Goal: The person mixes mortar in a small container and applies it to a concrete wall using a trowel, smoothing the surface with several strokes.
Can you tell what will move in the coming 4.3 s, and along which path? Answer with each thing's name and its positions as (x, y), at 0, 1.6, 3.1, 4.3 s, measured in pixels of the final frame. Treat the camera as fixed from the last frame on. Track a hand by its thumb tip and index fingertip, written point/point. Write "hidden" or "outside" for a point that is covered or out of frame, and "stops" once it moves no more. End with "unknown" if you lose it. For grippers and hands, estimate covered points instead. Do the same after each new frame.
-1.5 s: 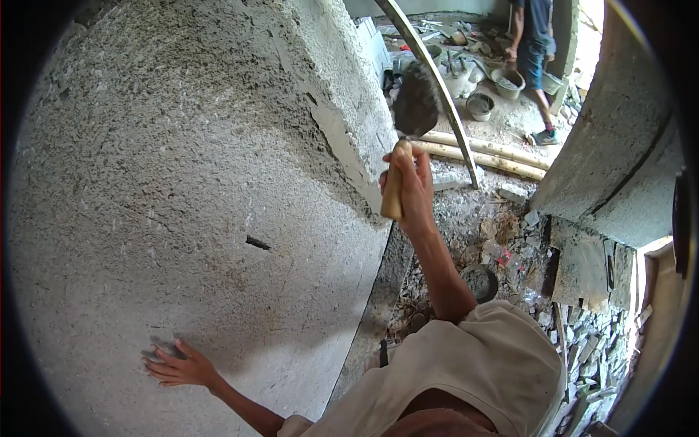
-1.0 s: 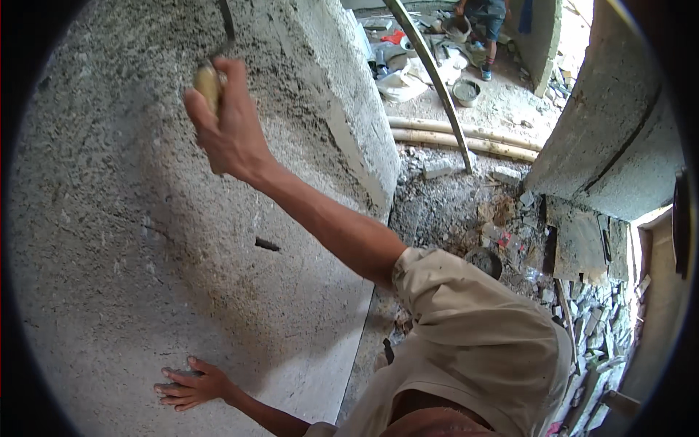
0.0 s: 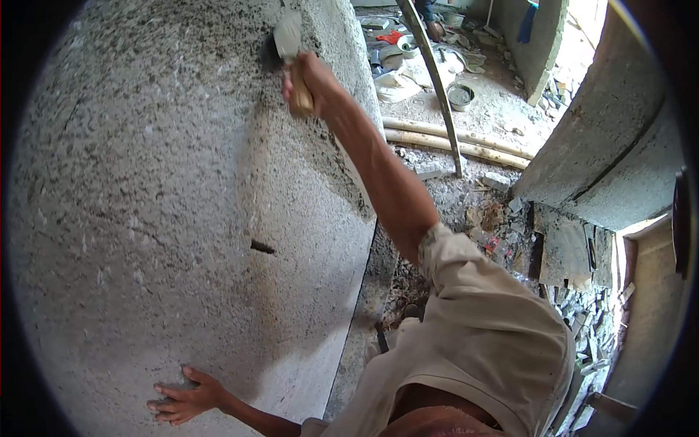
steel trowel with wooden handle: (291, 49) (364, 134) (337, 46) (498, 136)
left hand: (183, 369)/(155, 385) (185, 367)/(157, 382) (188, 373)/(156, 385) (332, 335)/(300, 328)
right hand: (302, 55)/(288, 67) (380, 136)/(380, 152) (320, 32)/(317, 45) (498, 132)/(492, 132)

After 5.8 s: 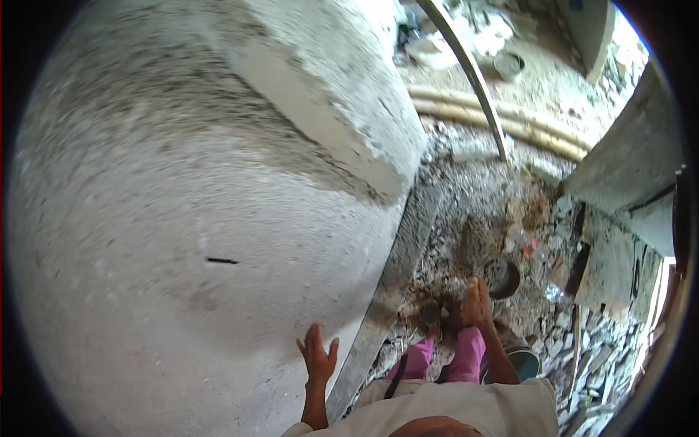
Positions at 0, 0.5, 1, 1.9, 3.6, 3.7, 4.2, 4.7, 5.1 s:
steel trowel with wooden handle: (475, 260) (322, 89) (119, 106) (269, 91) (495, 290) (499, 290) (469, 257) outside (144, 41)
left hand: (333, 345)/(314, 329) (176, 371)/(158, 381) (176, 361)/(157, 371) unknown
right hand: (470, 285)/(467, 280) (322, 149)/(326, 137) (129, 162)/(137, 133) (281, 90)/(264, 106) (496, 298)/(498, 303) (498, 302)/(499, 308) (472, 284)/(465, 285) (328, 42)/(349, 43) (138, 78)/(150, 50)

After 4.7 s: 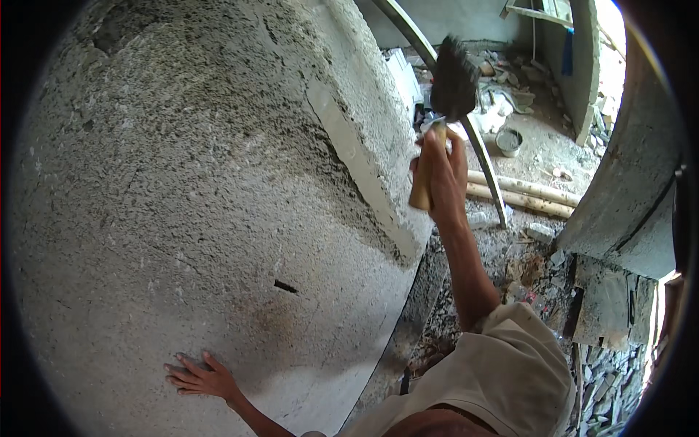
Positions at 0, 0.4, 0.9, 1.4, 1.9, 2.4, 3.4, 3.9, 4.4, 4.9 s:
steel trowel with wooden handle: (449, 104) (283, 74) (310, 71) (325, 118) (312, 33) (505, 274) (501, 334) (472, 279) (445, 3) (70, 143)
left hand: (202, 353)/(176, 356) (210, 347)/(182, 351) (220, 362)/(191, 366) (209, 336)/(182, 339) (213, 341)/(188, 338) (229, 345)/(197, 342) (303, 326)/(293, 304) (234, 338)/(210, 332) (207, 359)/(182, 363) (213, 359)/(187, 362)
right hand: (431, 133)/(432, 132) (267, 102)/(285, 84) (318, 87)/(316, 100) (335, 118)/(318, 130) outside (508, 293)/(515, 292) (502, 342)/(499, 349) (475, 297)/(465, 298) (390, 42)/(423, 36) (115, 189)/(118, 151)

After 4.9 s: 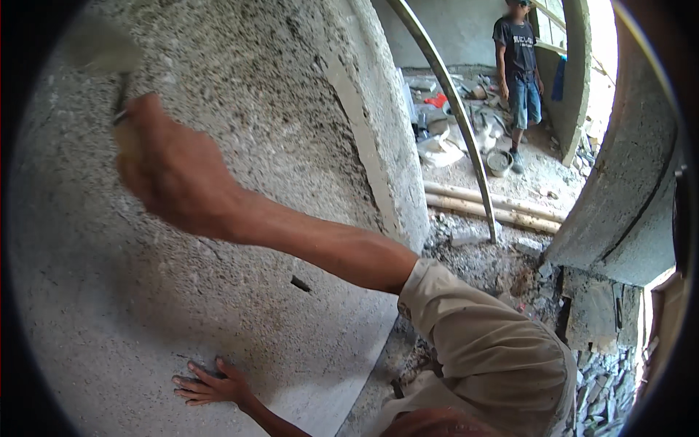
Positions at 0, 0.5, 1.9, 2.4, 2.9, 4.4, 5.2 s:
steel trowel with wooden handle: (115, 66) (340, 29) (346, 82) (284, 36) (553, 175) (497, 334) outside
left hand: (219, 361)/(188, 364) (246, 343)/(209, 347) (238, 291)/(205, 292) (245, 292)/(214, 287) (311, 334)/(284, 319) (378, 426)/(362, 418) (209, 360)/(182, 365)
right hand: (153, 135)/(167, 93) (355, 41)/(355, 55) (358, 91)/(343, 102) outside/(278, 3) (534, 197)/(536, 194) (502, 346)/(500, 355) (429, 1)/(445, 8)

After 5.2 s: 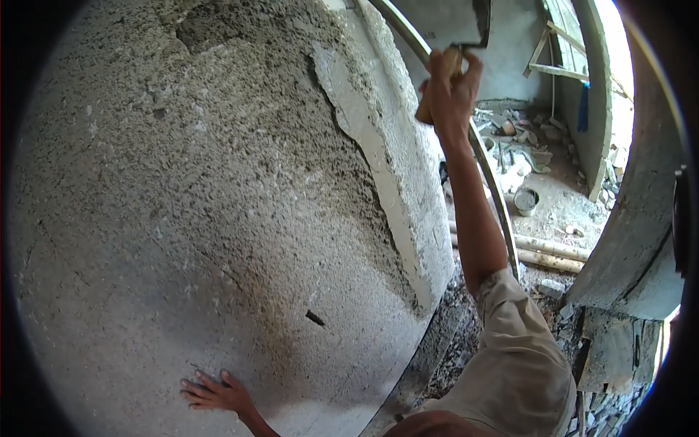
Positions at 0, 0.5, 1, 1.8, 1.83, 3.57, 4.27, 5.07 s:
steel trowel with wooden handle: (476, 35) (154, 88) (372, 27) outside outside hidden (519, 383) (506, 390)
left hand: (221, 371)/(194, 370) (229, 372)/(199, 370) (372, 413)/(355, 409) (385, 407)/(368, 410) (385, 408)/(368, 410) (365, 422)/(357, 423) outside outside
right hand: (439, 51)/(458, 55) (170, 148)/(182, 122) (378, 34)/(370, 47) (288, 5)/(270, 17) outside/(267, 11) unknown

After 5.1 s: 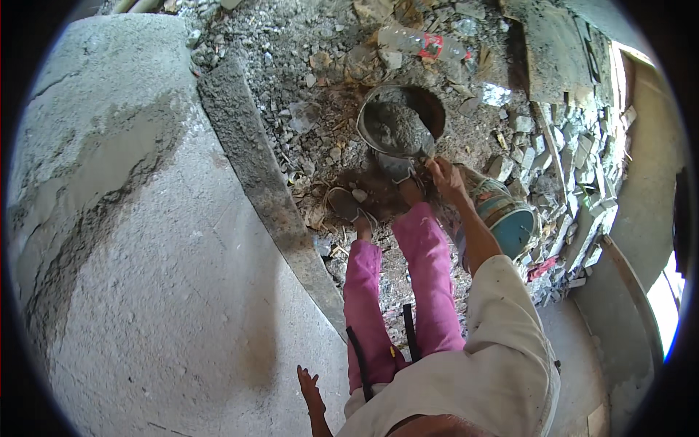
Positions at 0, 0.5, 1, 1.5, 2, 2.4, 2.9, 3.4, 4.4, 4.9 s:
steel trowel with wooden handle: (417, 144) (267, 308) hidden hidden hidden hidden hidden hidden hidden (435, 127)
left hand: (306, 371)/(301, 366) (261, 419)/(238, 413) outside outside (284, 400)/(279, 392) (226, 401)/(214, 385) (187, 369)/(186, 348) (203, 364)/(206, 345) (300, 362)/(302, 346) (323, 363)/(321, 355)
right hand: (431, 163)/(433, 166) (320, 358)/(307, 326) unknown

